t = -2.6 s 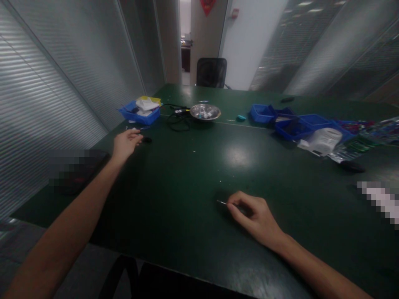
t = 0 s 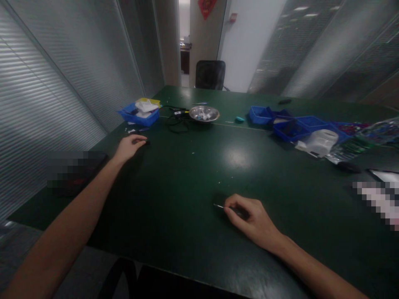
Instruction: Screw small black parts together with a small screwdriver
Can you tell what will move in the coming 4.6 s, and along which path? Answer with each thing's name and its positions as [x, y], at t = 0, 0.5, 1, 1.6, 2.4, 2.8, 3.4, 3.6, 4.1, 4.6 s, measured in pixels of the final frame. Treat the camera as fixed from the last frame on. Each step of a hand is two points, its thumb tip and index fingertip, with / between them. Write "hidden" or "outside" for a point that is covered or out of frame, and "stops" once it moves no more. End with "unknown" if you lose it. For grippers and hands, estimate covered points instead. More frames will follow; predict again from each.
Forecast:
small black-handled screwdriver: [234, 211] [234, 211] [236, 207] [236, 208] [233, 209] [234, 207] [231, 221] stops
small black plastic part: [145, 143] [146, 142] [193, 169] [211, 201] [209, 202] [208, 201] [154, 143] stops
left hand: [155, 148]/[156, 145] [155, 148]/[155, 145] [202, 177]/[204, 173] [221, 214]/[226, 209] [221, 214]/[225, 210] [219, 214]/[225, 213] [163, 152]/[165, 147] [161, 153]/[161, 147] [154, 149]/[153, 148] [160, 146]/[159, 145]
right hand: [237, 214]/[237, 218] [237, 214]/[236, 218] [239, 211]/[239, 214] [241, 215]/[240, 217] [238, 213]/[236, 216] [239, 211]/[237, 215] [236, 228]/[234, 229] stops

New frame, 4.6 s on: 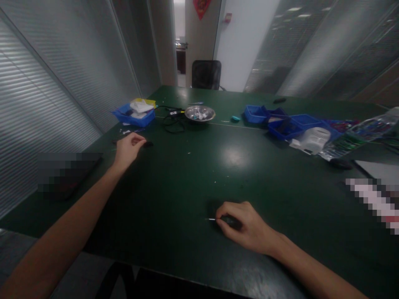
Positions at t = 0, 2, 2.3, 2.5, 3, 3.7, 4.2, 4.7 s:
small black-handled screwdriver: [226, 220] hidden hidden [227, 200] [228, 207] [228, 210] [234, 196] [235, 198]
small black plastic part: [148, 145] [148, 145] [163, 151] [192, 175] [205, 201] [206, 203] [201, 207] [150, 142]
left hand: [155, 147]/[153, 146] [160, 152]/[158, 149] [177, 159]/[176, 156] [203, 183]/[204, 181] [216, 212]/[218, 207] [217, 214]/[219, 209] [208, 216]/[216, 217] [159, 149]/[161, 146]

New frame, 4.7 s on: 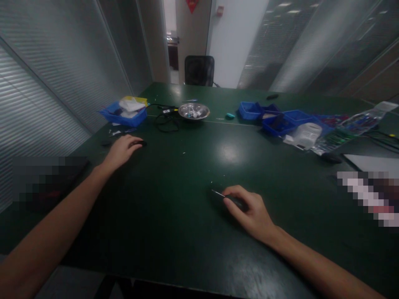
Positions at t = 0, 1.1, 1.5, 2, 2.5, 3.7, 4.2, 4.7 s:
small black-handled screwdriver: [231, 199] [231, 199] [230, 199] [230, 199] [230, 199] [228, 202] [229, 210] [229, 212]
small black plastic part: [141, 143] [137, 143] [137, 143] [136, 142] [133, 144] [185, 174] [204, 206] [203, 208]
left hand: [151, 150]/[153, 147] [140, 146]/[139, 141] [145, 143]/[145, 140] [149, 146]/[148, 144] [146, 148]/[144, 145] [198, 182]/[196, 179] [215, 221]/[218, 211] [215, 219]/[216, 214]
right hand: [236, 206]/[233, 202] [235, 206]/[233, 203] [235, 206]/[233, 203] [235, 206]/[232, 203] [235, 207]/[232, 203] [233, 208]/[230, 206] [236, 219]/[233, 219] [235, 220]/[232, 219]

